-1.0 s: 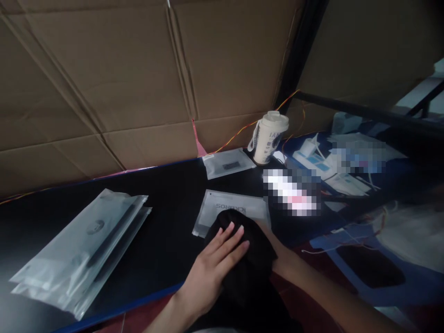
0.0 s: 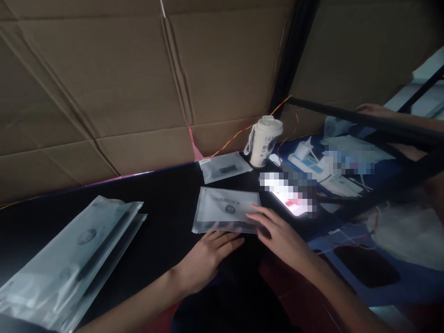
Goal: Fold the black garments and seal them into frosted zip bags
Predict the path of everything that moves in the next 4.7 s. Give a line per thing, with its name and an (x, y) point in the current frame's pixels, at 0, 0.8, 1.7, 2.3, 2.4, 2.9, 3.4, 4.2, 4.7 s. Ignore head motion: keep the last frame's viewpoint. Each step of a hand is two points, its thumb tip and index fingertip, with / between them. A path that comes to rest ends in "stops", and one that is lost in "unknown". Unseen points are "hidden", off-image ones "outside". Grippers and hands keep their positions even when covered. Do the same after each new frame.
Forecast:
frosted zip bag: (228, 210) (246, 217) (238, 231) (241, 229) (241, 227) (243, 209) (236, 218) (195, 209) (175, 175)
left hand: (214, 256)/(246, 242) (228, 229)/(238, 234) (206, 200)/(204, 204) (206, 200)/(206, 206) (207, 201)/(208, 208) (231, 243)/(225, 253) (228, 231)/(223, 238) (187, 200)/(187, 198) (176, 183)/(176, 181)
right hand: (262, 229)/(245, 217) (224, 229)/(211, 228) (203, 218)/(200, 217) (205, 196)/(206, 199) (205, 193)/(206, 196) (218, 175)/(220, 180) (218, 212)/(223, 190) (247, 185)/(238, 185) (233, 199)/(231, 200)

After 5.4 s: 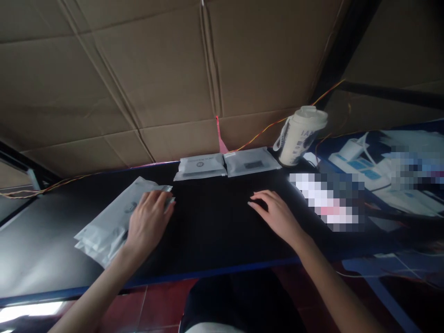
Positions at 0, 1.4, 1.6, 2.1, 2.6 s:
frosted zip bag: (121, 217) (125, 189) (178, 222) (209, 260) (156, 221)
frosted zip bag: hidden hidden (209, 206) (228, 206) (227, 235)
left hand: (175, 203)/(175, 198) (122, 205)/(124, 194) (203, 245)/(211, 234) (187, 245)/(179, 223) (154, 214)/(148, 209)
right hand: (252, 202)/(251, 201) (221, 208)/(215, 209) (209, 213)/(197, 215) (225, 212)/(223, 210) (235, 203)/(232, 200)

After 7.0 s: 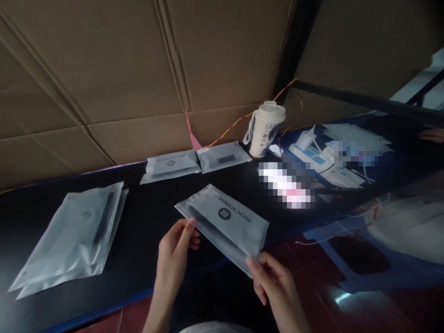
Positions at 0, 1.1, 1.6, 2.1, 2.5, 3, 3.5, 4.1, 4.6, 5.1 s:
frosted zip bag: (223, 227) (226, 228) (232, 216) (236, 209) (237, 207) (248, 207) (244, 207) (249, 207) (243, 196) (243, 196)
black garment: hidden (203, 234) (191, 222) (182, 221) (189, 221) (187, 213) (166, 227) (164, 228) (163, 230) (172, 224)
left hand: (195, 219)/(197, 231) (202, 228)/(198, 230) (204, 225)/(187, 221) (180, 224)/(165, 210) (210, 247)/(202, 222) (167, 221)/(165, 215) (189, 238)/(176, 219) (149, 220)/(146, 220) (144, 235)/(140, 218) (137, 222)/(142, 209)
right hand: (248, 257)/(257, 279) (231, 199)/(231, 203) (241, 195)/(242, 197) (228, 208)/(233, 186) (224, 211)/(233, 190) (231, 208)/(238, 185) (222, 198)/(230, 177) (230, 199)/(236, 179) (212, 216)/(206, 199) (218, 197)/(213, 187)

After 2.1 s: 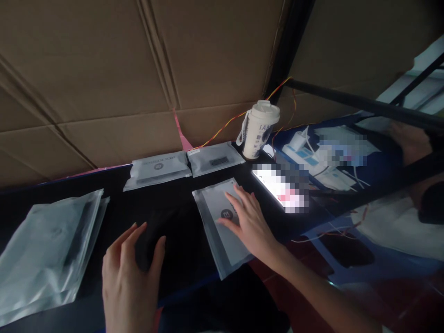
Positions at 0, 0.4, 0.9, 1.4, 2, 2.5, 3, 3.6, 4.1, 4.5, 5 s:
frosted zip bag: (229, 225) (231, 219) (242, 217) (237, 216) (245, 215) (245, 209) stops
black garment: (169, 236) (177, 235) (175, 225) (150, 244) (148, 245) (147, 247) (158, 238) (158, 217) (163, 242) (171, 242) (173, 241)
left hand: (167, 240)/(149, 224) (201, 263)/(192, 233) (152, 236)/(151, 228) (177, 256)/(162, 232) (130, 238)/(128, 236) (123, 257)/(120, 235) (116, 239)/(123, 222) (96, 213)/(91, 215) unknown
right hand: (221, 217)/(226, 192) (216, 220)/(226, 195) (224, 216)/(231, 190) (215, 205)/(223, 182) (223, 205)/(229, 184) (203, 227)/(197, 208) (210, 204)/(205, 193) (205, 175)/(210, 177) (237, 274)/(233, 276) (211, 249)/(208, 221) (193, 208)/(196, 189)

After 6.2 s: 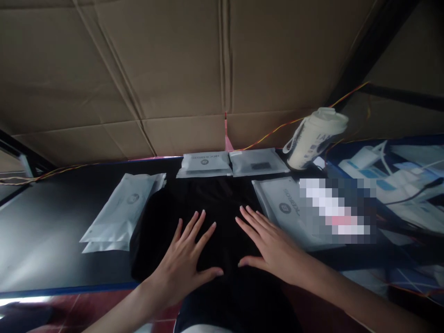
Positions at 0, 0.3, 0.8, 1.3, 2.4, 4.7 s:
black garment: (207, 231) (211, 228) (211, 229) (207, 232) (202, 231) (199, 210)
left hand: (219, 274)/(217, 226) (214, 240)/(214, 213) (212, 225)/(206, 198) (153, 206)/(146, 198) (137, 252)/(143, 223) (164, 189)/(161, 194)
right hand: (240, 265)/(236, 219) (237, 227)/(235, 203) (232, 210)/(238, 187) (212, 196)/(209, 180) (166, 203)/(161, 188) (251, 183)/(254, 182)

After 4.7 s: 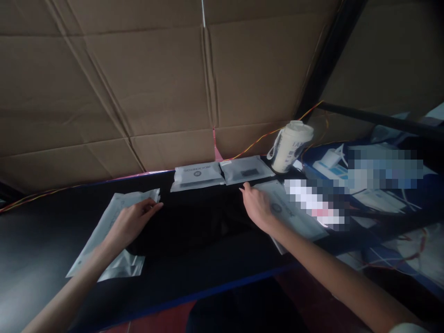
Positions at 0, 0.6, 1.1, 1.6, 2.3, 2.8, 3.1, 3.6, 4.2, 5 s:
black garment: (198, 222) (199, 222) (191, 220) (192, 221) (195, 224) (198, 220) (220, 215) (219, 218) (222, 213) (222, 212)
left hand: (161, 205)/(157, 211) (135, 236)/(132, 244) (120, 228)/(117, 226) (144, 223)/(138, 222) (145, 234)/(139, 224) (150, 208)/(149, 200) (212, 177)/(211, 178) (219, 219)/(222, 211) (219, 222)/(221, 208) (222, 224)/(223, 207)
right hand: (243, 189)/(246, 189) (244, 190)/(245, 187) (244, 190)/(246, 186) (241, 189)/(240, 184) (205, 199)/(208, 200) (204, 197)/(207, 195) (231, 173)/(222, 191) (229, 206)/(230, 203) (233, 207)/(235, 207) (247, 211)/(254, 211)

